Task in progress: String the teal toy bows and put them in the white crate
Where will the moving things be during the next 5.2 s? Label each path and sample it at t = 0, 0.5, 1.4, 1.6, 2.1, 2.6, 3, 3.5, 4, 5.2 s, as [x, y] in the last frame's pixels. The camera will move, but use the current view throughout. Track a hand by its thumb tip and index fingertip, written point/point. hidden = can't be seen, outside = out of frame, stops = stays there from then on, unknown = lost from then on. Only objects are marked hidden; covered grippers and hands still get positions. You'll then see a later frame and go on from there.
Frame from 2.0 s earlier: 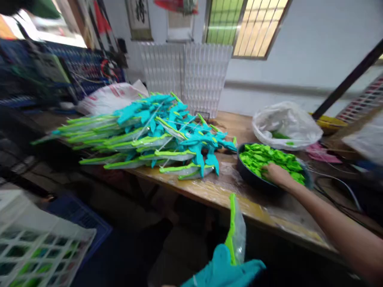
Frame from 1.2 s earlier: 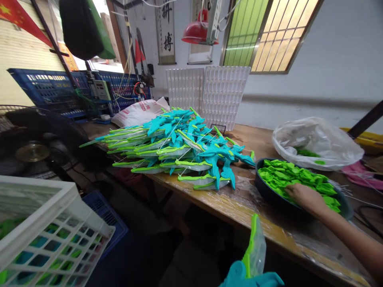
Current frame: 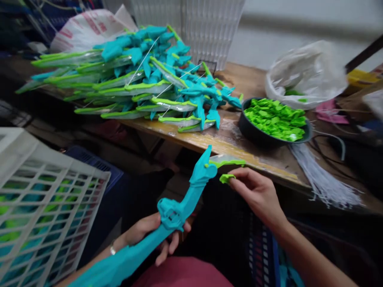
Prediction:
teal and green toy bow: [171, 219] [176, 230] [175, 237] [176, 237] [177, 236] [181, 235] [171, 228] [185, 227] [187, 224] [194, 227]
small green plastic cap: [226, 179] [182, 215] [183, 222] [185, 223] [185, 224] [185, 227] [176, 223] [186, 239] [188, 233] [193, 232]
left hand: [163, 216]/[188, 231] [175, 216]/[186, 232] [182, 229]/[189, 231] [182, 230]/[188, 232] [182, 230]/[189, 233] [187, 222]/[181, 233] [178, 221]/[179, 223] [186, 246]/[196, 219] [190, 237]/[197, 217] [191, 234]/[197, 217]
right hand: [228, 179]/[227, 178] [192, 219]/[184, 218] [191, 234]/[183, 232] [195, 238]/[184, 233] [192, 245]/[184, 232] [196, 238]/[184, 234] [199, 234]/[206, 205] [184, 244]/[191, 214] [186, 238]/[190, 217] [200, 234]/[198, 223]

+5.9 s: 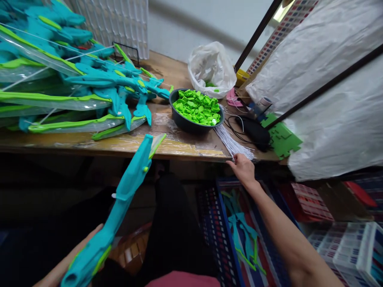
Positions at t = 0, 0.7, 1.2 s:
teal and green toy bow: [129, 253] [121, 248] [138, 241]
small green plastic cap: [130, 258] [127, 249] [142, 239]
white bow string: [231, 155] [230, 155] [138, 281]
right hand: [228, 160]/[232, 159] [232, 156]/[235, 159] outside

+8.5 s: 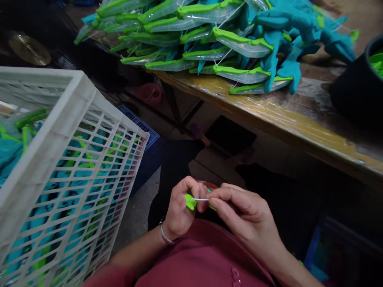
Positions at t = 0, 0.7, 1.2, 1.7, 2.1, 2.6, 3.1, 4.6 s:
teal and green toy bow: [200, 199] [205, 204] [204, 204] [263, 238] [227, 222] [222, 222] [237, 227] [228, 223]
white bow string: [201, 200] [201, 219] [197, 214] [293, 232] [307, 240] [293, 232] [300, 235] [295, 239]
left hand: [183, 193]/[197, 203] [187, 211]/[195, 217] [188, 207]/[194, 214] [187, 186]/[211, 183] [206, 176]/[211, 164] [208, 181]/[210, 186] [211, 182]/[212, 190] [213, 178]/[210, 192]
right hand: [211, 200]/[207, 209] [211, 208]/[213, 224] [203, 207]/[205, 221] [207, 197]/[202, 185] [231, 194]/[224, 198] [214, 196]/[212, 199] [209, 186]/[219, 191] [219, 187]/[216, 186]

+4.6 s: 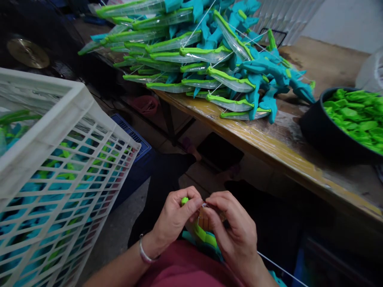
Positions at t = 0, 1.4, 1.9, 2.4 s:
teal and green toy bow: [215, 247] [341, 90] hidden hidden
white bow string: [275, 265] [180, 66] hidden hidden
left hand: [202, 198]/[198, 213] [118, 72]/[122, 85] unknown

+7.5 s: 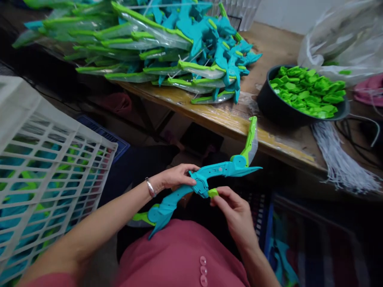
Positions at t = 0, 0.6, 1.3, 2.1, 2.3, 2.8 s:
teal and green toy bow: [197, 180] [204, 189] stops
left hand: [199, 186]/[203, 175] [205, 194]/[211, 180] [208, 196]/[211, 182] stops
right hand: [214, 197]/[213, 194] [212, 200]/[210, 200] [214, 200]/[213, 202] [211, 203]/[211, 200] [210, 205]/[210, 204] [210, 204]/[210, 195]

